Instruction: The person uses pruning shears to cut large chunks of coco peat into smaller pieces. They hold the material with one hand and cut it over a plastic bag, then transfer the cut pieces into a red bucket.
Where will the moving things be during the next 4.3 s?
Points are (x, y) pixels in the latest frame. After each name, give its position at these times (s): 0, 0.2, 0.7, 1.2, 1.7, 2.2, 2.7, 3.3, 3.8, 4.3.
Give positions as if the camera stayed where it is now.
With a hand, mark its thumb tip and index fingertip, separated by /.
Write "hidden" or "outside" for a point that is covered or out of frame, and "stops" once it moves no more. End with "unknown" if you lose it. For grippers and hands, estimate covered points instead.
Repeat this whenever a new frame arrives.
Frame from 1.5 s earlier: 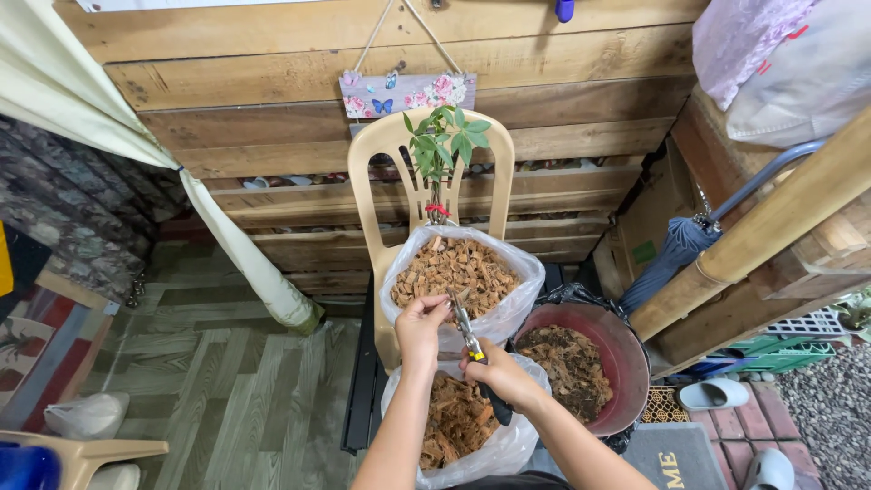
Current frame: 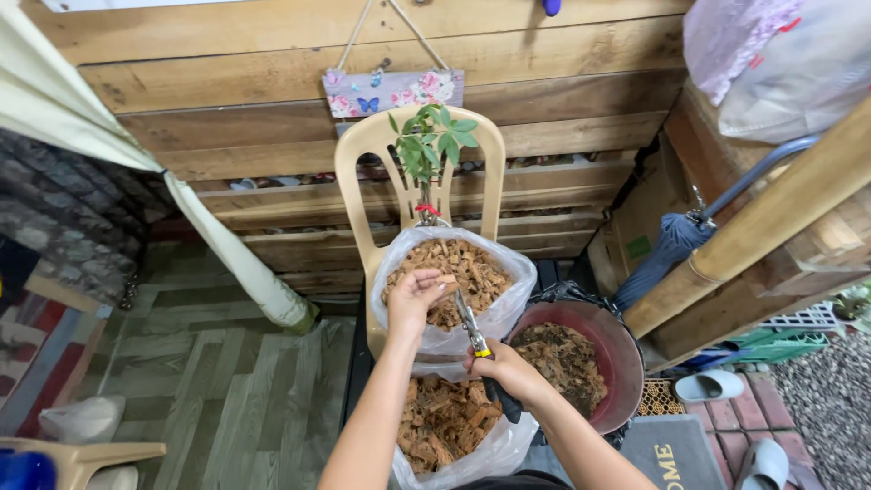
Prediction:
pruning shears with black and yellow handles: (480, 348) (474, 348) (475, 343) (495, 343) (507, 328) (510, 332) (498, 342) (496, 347) (488, 355) (488, 351)
brown coco peat chunk: hidden hidden hidden hidden hidden hidden hidden (434, 295) (454, 290) (458, 299)
left hand: (440, 286)/(440, 274) (443, 296)/(441, 287) (444, 299)/(444, 292) (435, 285)/(437, 272) (439, 312)/(455, 304) (503, 472)/(537, 470) (472, 418)/(467, 398) (429, 307)/(434, 300) (444, 292)/(450, 292) (454, 302)/(457, 302)
right hand: (475, 366)/(468, 355) (469, 364)/(462, 353) (468, 362)/(470, 360) (489, 350)/(479, 356) (509, 365)/(487, 344) (511, 375)/(489, 345) (503, 385)/(479, 354) (491, 378)/(477, 352) (480, 377)/(473, 364) (482, 371)/(477, 366)

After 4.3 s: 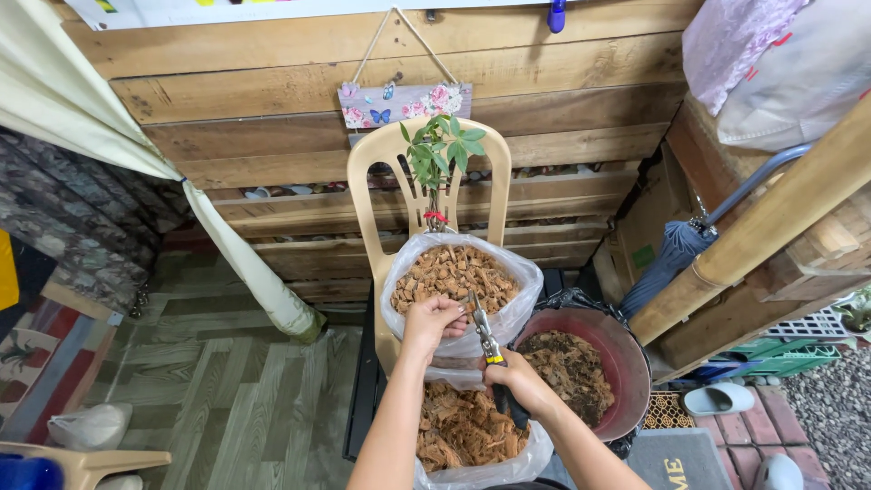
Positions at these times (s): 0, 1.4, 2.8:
pruning shears with black and yellow handles: (493, 355) (480, 357) (514, 330)
left hand: (458, 308)/(462, 308) (441, 302)/(444, 297) (446, 366)/(460, 365)
right hand: (487, 375)/(482, 370) (470, 375)/(469, 367) (515, 359)/(495, 346)

